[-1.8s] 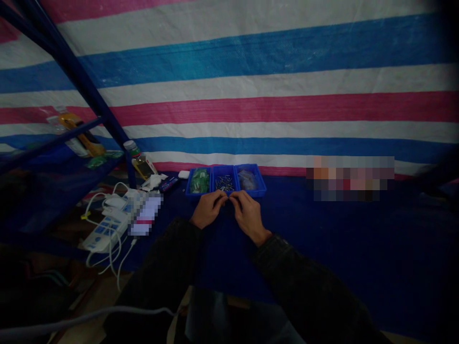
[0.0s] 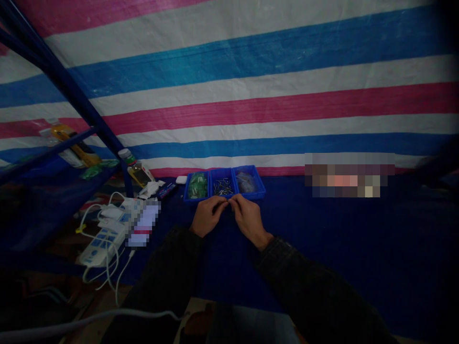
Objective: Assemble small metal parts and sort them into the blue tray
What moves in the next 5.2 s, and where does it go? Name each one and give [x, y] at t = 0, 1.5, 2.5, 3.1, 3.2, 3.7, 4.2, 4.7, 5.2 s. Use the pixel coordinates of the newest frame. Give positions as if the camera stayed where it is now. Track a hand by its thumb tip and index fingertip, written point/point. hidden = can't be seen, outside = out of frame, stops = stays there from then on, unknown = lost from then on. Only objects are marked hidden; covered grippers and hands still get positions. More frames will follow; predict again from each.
small metal pin assembly: [229, 201] [226, 200] [216, 193] [216, 188] [215, 189] [214, 189] [215, 188] [219, 192] [226, 201]
left hand: [227, 204]/[228, 204] [224, 202]/[226, 203] [215, 194]/[216, 194] [215, 192]/[217, 187] [215, 193]/[217, 189] [213, 193]/[216, 189] [213, 193]/[216, 189] [217, 195]/[220, 194] [225, 202]/[226, 203]

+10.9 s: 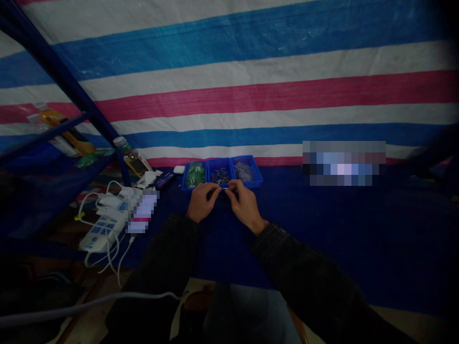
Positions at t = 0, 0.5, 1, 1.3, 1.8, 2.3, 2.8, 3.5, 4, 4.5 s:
small metal pin assembly: [223, 188] [225, 189] [225, 188] [224, 187] [238, 179] [233, 180] [224, 188] [224, 193] stops
left hand: [222, 190]/[221, 191] [222, 190]/[222, 192] [221, 190]/[221, 192] [221, 189]/[220, 190] [217, 189]/[218, 189] [220, 200]/[223, 197] [222, 201]/[224, 198] [223, 197]/[223, 193] stops
right hand: [228, 190]/[227, 187] [233, 188]/[230, 193] [232, 185]/[232, 196] [233, 187]/[229, 188] [243, 181]/[240, 181] [236, 181]/[233, 180] [228, 190]/[222, 191] [224, 192]/[225, 201] [226, 192]/[225, 197] [226, 193]/[222, 194]

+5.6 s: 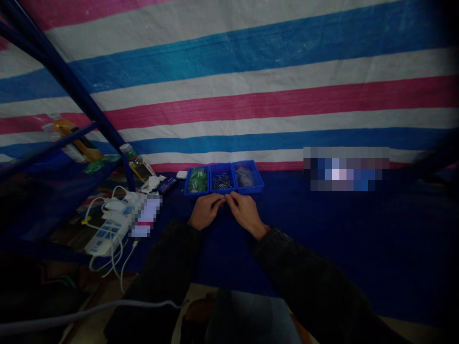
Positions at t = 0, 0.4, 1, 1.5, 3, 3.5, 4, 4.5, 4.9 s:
right hand: [226, 196]/[229, 206] [227, 198]/[223, 197] [228, 197]/[224, 195] [228, 197]/[226, 201] [231, 193]/[231, 200] [234, 194]/[230, 195] [229, 198]/[226, 200] [228, 197]/[226, 201] [229, 194]/[232, 205]

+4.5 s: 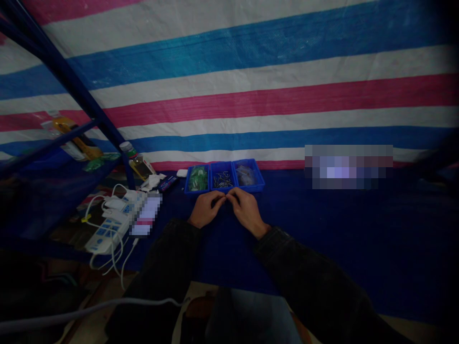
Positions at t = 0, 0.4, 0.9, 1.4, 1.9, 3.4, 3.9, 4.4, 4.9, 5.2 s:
small metal pin assembly: [226, 195] [227, 195] [225, 193] [225, 191] [215, 183] [215, 186] [227, 197] stops
left hand: [226, 199]/[227, 200] [225, 197]/[226, 198] [221, 193]/[221, 196] [220, 193]/[220, 195] [216, 187]/[215, 183] [215, 189]/[217, 189] [226, 200]/[227, 199] [226, 200]/[227, 202] stops
right hand: [229, 195]/[227, 200] [230, 192]/[232, 203] [234, 189]/[234, 199] [234, 191]/[231, 188] [230, 195]/[227, 196] [226, 204]/[228, 205] [230, 204]/[230, 204] [232, 199]/[230, 200] stops

